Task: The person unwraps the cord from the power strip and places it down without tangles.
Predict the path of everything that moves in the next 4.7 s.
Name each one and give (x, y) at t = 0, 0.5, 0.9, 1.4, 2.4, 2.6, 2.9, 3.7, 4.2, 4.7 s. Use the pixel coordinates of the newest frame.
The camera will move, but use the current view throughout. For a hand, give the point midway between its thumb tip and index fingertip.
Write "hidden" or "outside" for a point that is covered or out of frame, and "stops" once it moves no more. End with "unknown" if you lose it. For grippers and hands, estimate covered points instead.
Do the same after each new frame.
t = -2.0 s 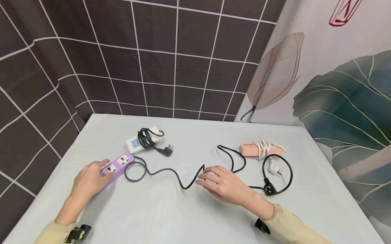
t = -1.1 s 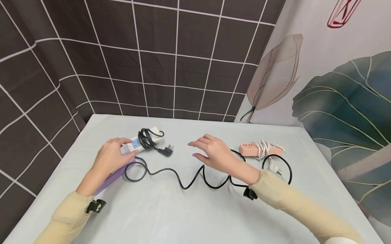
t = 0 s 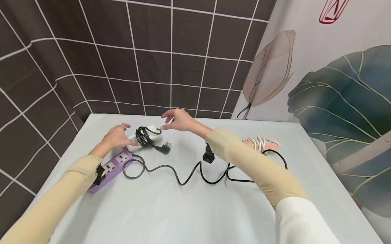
white power strip with black cord: (144, 137) (144, 137) (144, 137) (143, 137) (143, 137) (143, 137) (143, 136) (146, 133) (147, 132) (150, 129)
left hand: (135, 134) (136, 137) (138, 139) (138, 138) (139, 139) (138, 140) (139, 141) (141, 135) (143, 133) (145, 131)
right hand: (164, 124) (164, 126) (162, 135) (164, 144) (163, 143) (163, 146) (164, 149) (163, 148) (163, 146) (164, 141)

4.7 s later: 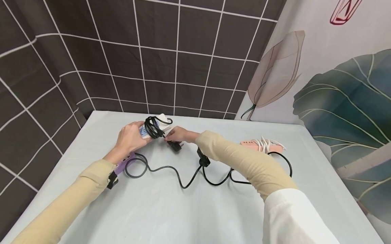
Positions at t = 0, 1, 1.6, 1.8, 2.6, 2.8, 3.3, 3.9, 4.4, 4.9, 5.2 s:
white power strip with black cord: (153, 128) (156, 132) (158, 135) (159, 136) (155, 135) (154, 134) (151, 134) (147, 131) stops
left hand: (149, 130) (151, 134) (154, 137) (154, 138) (149, 137) (149, 136) (147, 135) (143, 133) stops
right hand: (167, 140) (173, 139) (179, 130) (178, 128) (179, 125) (179, 125) (179, 127) (181, 130) (184, 133) (190, 134) (192, 133)

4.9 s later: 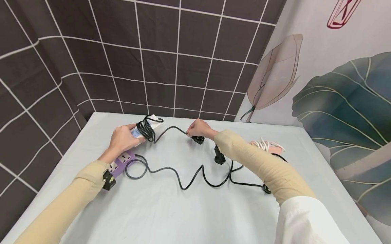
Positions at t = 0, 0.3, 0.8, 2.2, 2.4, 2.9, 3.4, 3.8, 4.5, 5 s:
white power strip with black cord: (146, 129) (147, 131) (150, 134) (153, 141) (152, 140) (147, 136) (143, 134) stops
left hand: (141, 131) (142, 132) (145, 135) (148, 140) (147, 139) (142, 136) (137, 134) stops
right hand: (190, 135) (192, 135) (194, 134) (194, 119) (194, 118) (194, 119) (195, 122) (196, 130) (194, 136) (195, 127)

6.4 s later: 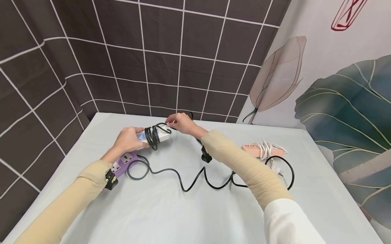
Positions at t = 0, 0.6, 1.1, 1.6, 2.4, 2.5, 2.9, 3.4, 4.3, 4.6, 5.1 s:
white power strip with black cord: (152, 137) (153, 138) (153, 137) (152, 136) (146, 130) (145, 130) (147, 131) (148, 133) (153, 135) stops
left hand: (147, 137) (148, 138) (148, 138) (146, 137) (140, 133) (140, 133) (141, 133) (142, 134) (147, 136) stops
right hand: (168, 124) (166, 125) (167, 124) (167, 124) (169, 131) (170, 131) (174, 131) (179, 129) (184, 121) (185, 118) (186, 111)

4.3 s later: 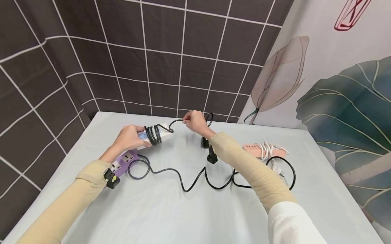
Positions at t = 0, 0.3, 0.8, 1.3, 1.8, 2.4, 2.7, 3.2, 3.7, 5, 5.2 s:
white power strip with black cord: (154, 135) (152, 136) (151, 136) (151, 136) (148, 135) (144, 132) (142, 129) (139, 127) (142, 127) (150, 129) (150, 129)
left hand: (148, 136) (147, 137) (147, 138) (145, 138) (143, 136) (139, 134) (136, 132) (133, 131) (137, 130) (144, 132) (144, 132)
right hand: (185, 121) (186, 117) (187, 111) (189, 106) (193, 103) (199, 107) (199, 111) (199, 119) (196, 131) (183, 136) (180, 130)

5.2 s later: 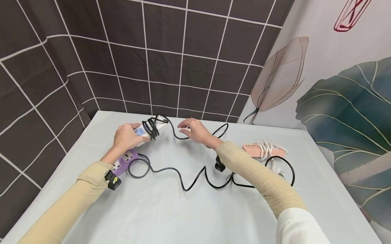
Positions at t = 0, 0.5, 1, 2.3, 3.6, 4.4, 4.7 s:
white power strip with black cord: (151, 128) (153, 130) (155, 133) (151, 131) (153, 126) (157, 131) (159, 132)
left hand: (145, 131) (147, 132) (149, 135) (144, 133) (148, 130) (153, 133) (155, 135)
right hand: (181, 129) (171, 118) (159, 122) (162, 131) (178, 131) (180, 127) (180, 124)

